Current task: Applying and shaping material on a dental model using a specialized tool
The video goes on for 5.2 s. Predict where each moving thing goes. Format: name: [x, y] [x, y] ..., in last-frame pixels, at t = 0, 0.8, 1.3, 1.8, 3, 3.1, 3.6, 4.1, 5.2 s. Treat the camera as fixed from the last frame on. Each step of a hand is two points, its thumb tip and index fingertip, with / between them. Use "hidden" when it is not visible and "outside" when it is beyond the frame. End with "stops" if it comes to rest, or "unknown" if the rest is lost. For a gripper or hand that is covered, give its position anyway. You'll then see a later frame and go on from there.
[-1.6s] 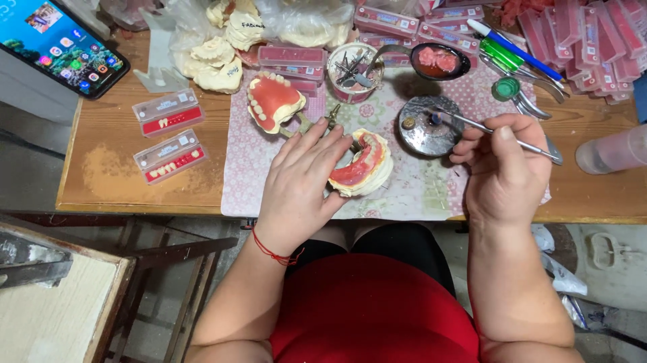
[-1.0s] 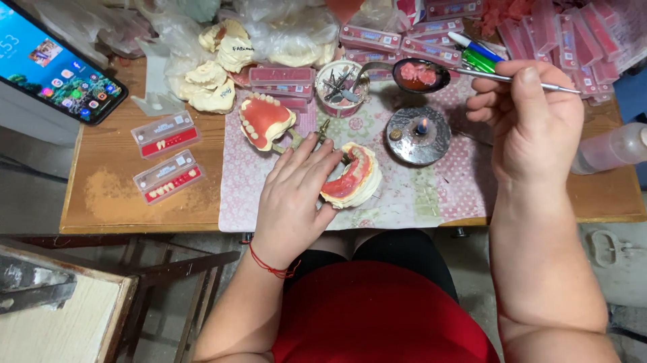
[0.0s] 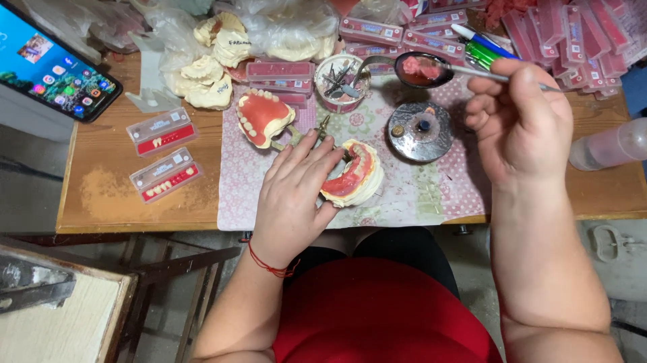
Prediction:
metal wax carving tool: [492, 77] [440, 180] [436, 180] [452, 187] [445, 162] [445, 160] [493, 131] [483, 141] [485, 148]
right hand: [521, 69]/[496, 69] [456, 187]/[441, 176] [449, 185]/[435, 175] [460, 193]/[446, 184] [440, 159]/[431, 167] [438, 159]/[431, 166] [511, 122]/[487, 120] [484, 136]/[474, 130] [482, 141]/[474, 139]

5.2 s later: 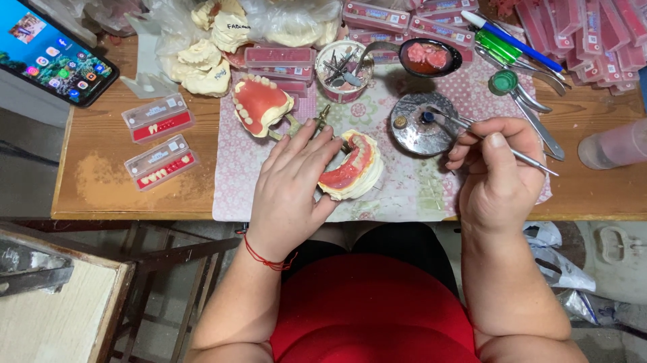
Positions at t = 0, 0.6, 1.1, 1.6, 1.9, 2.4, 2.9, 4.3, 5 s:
metal wax carving tool: [493, 141] [403, 212] [403, 210] [420, 193] [439, 168] [432, 163] [442, 155] [484, 130] [476, 147]
dental models on brass articulator: [352, 168] [349, 168] [349, 168] [349, 169] [349, 168] [349, 168] [349, 169] [321, 181] [320, 180]
left hand: [329, 191]/[338, 144] [336, 187]/[338, 144] [335, 186]/[337, 144] [332, 188]/[337, 145] [330, 189]/[336, 145] [333, 187]/[337, 145] [334, 188]/[337, 146] [301, 201]/[312, 173] [124, 178]/[112, 199]
right hand: [490, 134]/[481, 132] [405, 220]/[389, 205] [404, 215]/[390, 204] [423, 201]/[422, 192] [422, 170]/[424, 167] [419, 170]/[412, 173] [422, 156]/[419, 161] [490, 149]/[490, 140] [413, 156]/[426, 124]

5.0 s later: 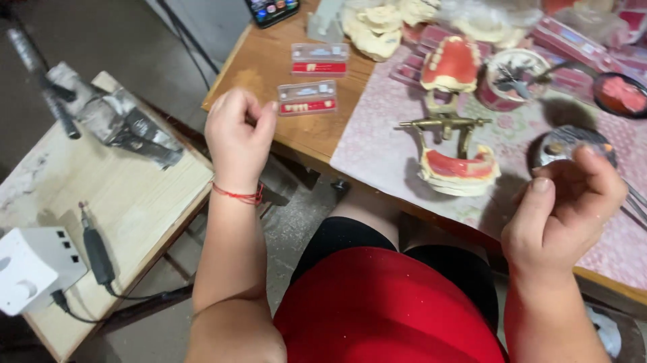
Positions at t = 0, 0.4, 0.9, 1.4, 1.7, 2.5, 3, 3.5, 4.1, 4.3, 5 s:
dental models on brass articulator: [458, 167] [458, 167] [458, 167] [458, 167] [458, 167] [458, 167] [443, 173] stops
small artificial tooth: [313, 68] [313, 68] [308, 71] [302, 74] hidden hidden hidden hidden [441, 165] stops
left hand: [271, 106]/[258, 119] [280, 84]/[284, 86] [298, 77]/[299, 73] [296, 73]/[300, 71] [295, 74]/[298, 73] [293, 53]/[294, 56] [433, 158]/[429, 160] [434, 163]/[433, 164] [435, 163]/[435, 160] [429, 156]/[432, 154] [434, 167]/[435, 164]
right hand: [548, 183]/[581, 156] [495, 174]/[515, 151] [495, 176]/[508, 156] [492, 176]/[504, 158] [492, 177]/[501, 160] [462, 191]/[480, 148] [448, 193]/[467, 152] [445, 195]/[467, 155] stops

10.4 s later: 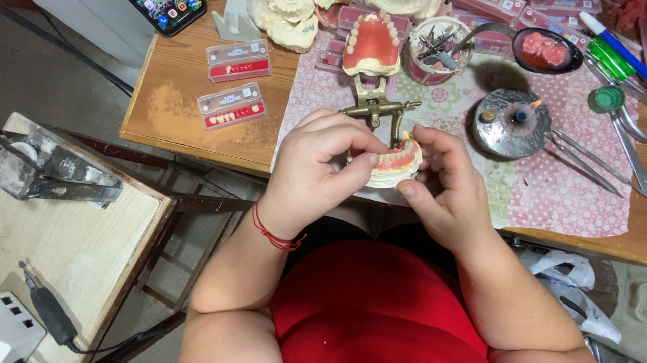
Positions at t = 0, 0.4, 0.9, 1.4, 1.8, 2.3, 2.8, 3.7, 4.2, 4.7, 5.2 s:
left hand: [372, 155]/[381, 150] [335, 64]/[338, 34] [348, 51]/[348, 16] [360, 91]/[374, 75] [361, 127]/[379, 120] [360, 129]/[379, 122] [360, 129]/[378, 122] [353, 79]/[338, 43] [376, 158]/[380, 154] [378, 160]/[378, 161] [379, 160]/[376, 162]
right hand: [402, 183]/[419, 133] [397, 190]/[420, 129] [396, 187]/[421, 127] [399, 187]/[434, 111] [398, 186]/[426, 115] [399, 186]/[423, 118] stops

